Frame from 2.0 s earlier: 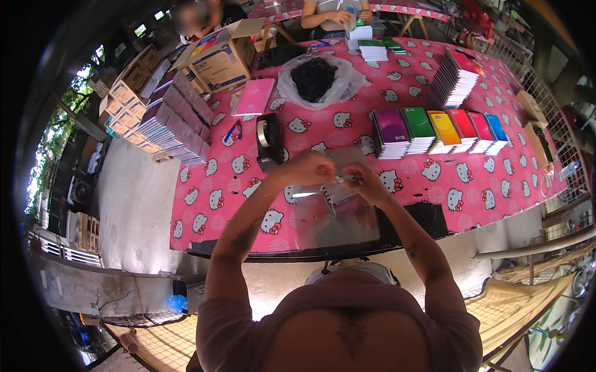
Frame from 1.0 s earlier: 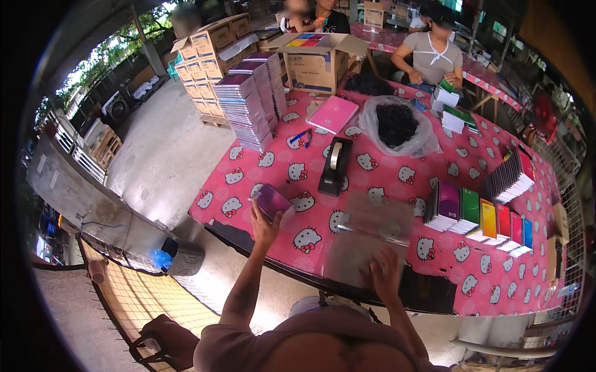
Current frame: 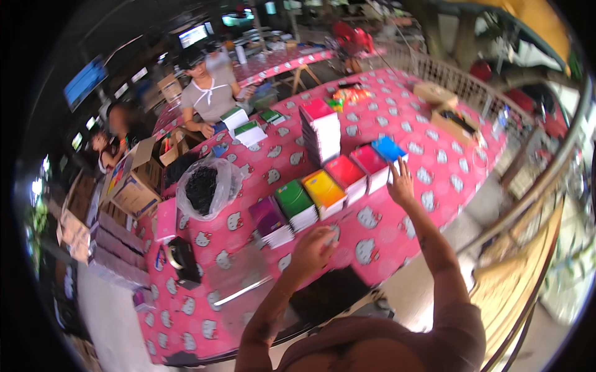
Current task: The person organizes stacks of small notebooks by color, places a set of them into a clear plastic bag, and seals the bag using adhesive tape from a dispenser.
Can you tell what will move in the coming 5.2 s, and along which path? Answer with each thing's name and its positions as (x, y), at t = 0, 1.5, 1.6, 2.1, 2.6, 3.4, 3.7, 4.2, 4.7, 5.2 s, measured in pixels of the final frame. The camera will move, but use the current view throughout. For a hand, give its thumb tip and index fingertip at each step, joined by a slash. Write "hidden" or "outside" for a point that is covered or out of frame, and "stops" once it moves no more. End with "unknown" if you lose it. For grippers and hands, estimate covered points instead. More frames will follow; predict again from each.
notebook set with blue cover: (388, 149) (413, 210) (413, 210) (424, 205) stops
yellow spiral notebook: (323, 189) (323, 189) (323, 189) (323, 189) (334, 183) (433, 200) (449, 189) stops
red spiral notebook: (345, 172) (345, 172) (345, 172) (345, 172) (344, 174) (410, 216) (413, 216) (413, 216) hidden hidden
pink spiral notebook: (369, 159) (369, 159) (369, 159) (369, 159) (369, 159) (369, 159) (369, 159) (396, 190) hidden hidden
red spiral notebook: hidden hidden hidden hidden hidden (345, 175) (345, 175) (355, 169) (429, 199) (454, 172)
left hand: (333, 243)/(331, 233) (402, 243)/(392, 228) (401, 242)/(389, 228) (346, 201)/(334, 186) (329, 208)/(325, 193) (392, 213)/(380, 217) (364, 205)/(354, 197) (347, 191)/(346, 181) (399, 239)/(395, 228) (302, 214)/(298, 197)
right hand: (387, 186)/(387, 163) (514, 145)/(498, 122) (500, 152)/(481, 132) (371, 191)/(366, 166) (352, 187)/(346, 181) (407, 204)/(404, 200) (384, 192)/(380, 177) (404, 192)/(401, 185) (393, 195)/(390, 185) (329, 211)/(319, 199)

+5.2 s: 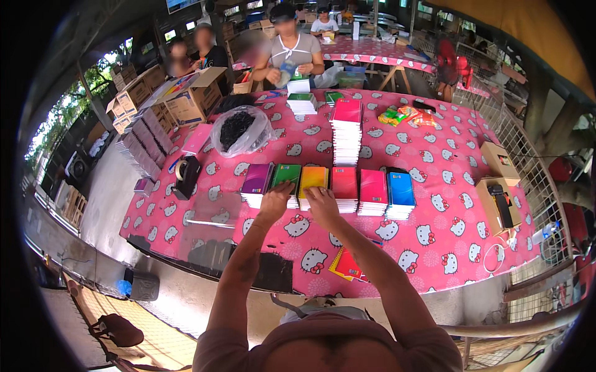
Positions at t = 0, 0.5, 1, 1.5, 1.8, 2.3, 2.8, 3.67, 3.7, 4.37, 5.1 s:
notebook set with blue cover: (352, 264) (352, 264) (357, 258) (354, 257) (356, 257) (358, 256) (353, 257) (307, 251) (309, 251) (325, 261) (343, 261)
yellow spiral notebook: (314, 180) (368, 271) (371, 252) (369, 250) (368, 252) (369, 252) hidden hidden hidden hidden hidden
green spiral notebook: (285, 178) (348, 260) (355, 258) (353, 257) (352, 257) (353, 255) hidden hidden hidden hidden hidden
purple spiral notebook: (256, 179) (256, 179) (256, 179) (257, 179) (259, 178) (276, 177) (350, 254) hidden hidden hidden hidden
left hand: (291, 194)/(295, 178) (343, 250)/(338, 238) (358, 251)/(344, 233) (255, 183)/(241, 182) (263, 183)/(251, 174) (275, 192)/(281, 180) (344, 259)/(337, 248) (313, 269)/(311, 243) (314, 269)/(311, 243) (321, 260)/(319, 248) (343, 273)/(337, 247)
right hand: (314, 206)/(310, 190) (373, 253)/(367, 249) (365, 257)/(375, 245) (357, 258)/(374, 244) (357, 258)/(377, 243) (369, 255)/(375, 250) (355, 256)/(364, 251) (322, 266)/(338, 241) (319, 264)/(339, 241) (440, 279)/(470, 248) (358, 275)/(378, 235)

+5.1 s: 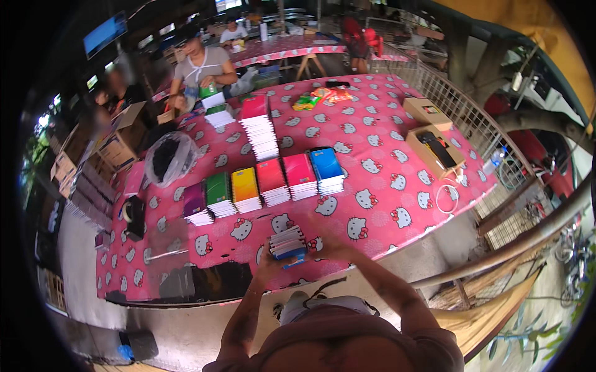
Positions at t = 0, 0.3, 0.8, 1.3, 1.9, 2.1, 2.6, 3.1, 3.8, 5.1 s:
notebook set with blue cover: (288, 246) (280, 252) (296, 251) (284, 250) (284, 253) (275, 254) (157, 263) (153, 253) stops
left hand: (296, 259)/(281, 236) (289, 265)/(273, 242) (307, 264)/(291, 228) (293, 265)/(275, 232) (294, 259)/(277, 231) (287, 263)/(270, 244) (169, 259)/(173, 259) (163, 247)/(166, 255) (166, 293)/(164, 288) (156, 277)/(155, 276)
right hand: (309, 256)/(314, 212) (285, 264)/(289, 232) (290, 263)/(290, 236) (290, 269)/(292, 238) (293, 267)/(292, 244) (287, 265)/(286, 241) (183, 261)/(187, 262) (182, 251)/(189, 255) (191, 286)/(190, 283) (183, 267)/(183, 263)

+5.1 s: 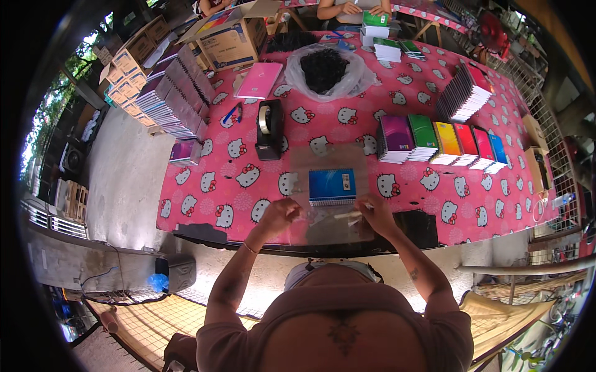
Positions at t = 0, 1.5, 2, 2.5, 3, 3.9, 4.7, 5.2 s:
clear plastic bag: (331, 195) (324, 190) (326, 178) (328, 175) (327, 180) (327, 183) (323, 185) (328, 186)
left hand: (301, 215)/(300, 213) (295, 187)/(299, 190) (316, 158)/(317, 156) (322, 156)/(323, 152) (326, 184)/(327, 180) (329, 196)/(331, 181) (254, 156)/(255, 155) (327, 188)/(317, 190)
right hand: (358, 207)/(359, 203) (343, 195)/(348, 182) (324, 215)/(321, 194) (329, 213)/(324, 194) (325, 211)/(324, 193) (339, 205)/(338, 188) (336, 206)/(337, 191) (334, 207)/(336, 192)

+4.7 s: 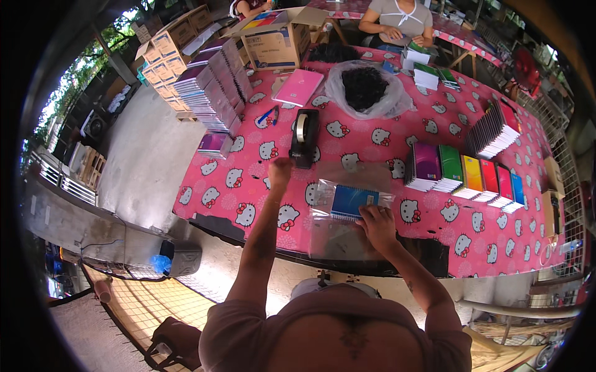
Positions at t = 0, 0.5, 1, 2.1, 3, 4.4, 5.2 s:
notebook set with blue cover: (355, 203) (356, 203) (361, 198) (362, 203) (366, 206) (359, 214) (362, 205)
clear plastic bag: (350, 201) (356, 203) (359, 201) (352, 198) (362, 204) (359, 210) (361, 200)
left hand: (288, 161)/(289, 160) (354, 204)/(344, 205) (359, 218)/(362, 208) (294, 160)/(294, 160) (361, 193)/(364, 191) (360, 204)/(361, 197) (302, 147)/(300, 146)
right hand: (360, 224)/(363, 209) (358, 224)/(363, 210) (367, 176)/(363, 176) (352, 213)/(354, 194) (380, 223)/(385, 198) (370, 204)/(370, 199) (369, 195)/(370, 186)

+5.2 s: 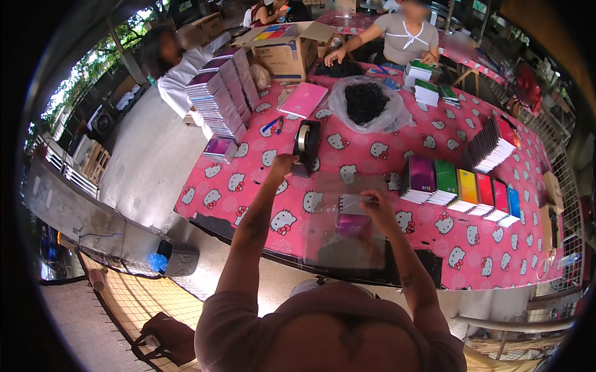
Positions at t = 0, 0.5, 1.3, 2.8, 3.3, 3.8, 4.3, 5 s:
notebook set with blue cover: (354, 214) (352, 213) (353, 214) (346, 230) (345, 224) (359, 224) (364, 219) (362, 227)
clear plastic bag: (353, 209) (353, 209) (352, 216) (334, 226) (338, 223) (349, 228) (361, 216) (359, 225)
left hand: (297, 157)/(295, 156) (322, 179)/(319, 175) (361, 217)/(360, 193) (285, 178)/(288, 175) (349, 210)/(356, 203) (369, 214)/(377, 206) (353, 210)/(356, 195) (357, 229)/(365, 217)
right hand: (360, 204)/(362, 195) (361, 202)/(365, 192) (348, 236)/(338, 237) (352, 226)/(355, 212) (351, 227)/(356, 207) (363, 246)/(363, 221) (373, 212)/(370, 198) (370, 230)/(371, 217)

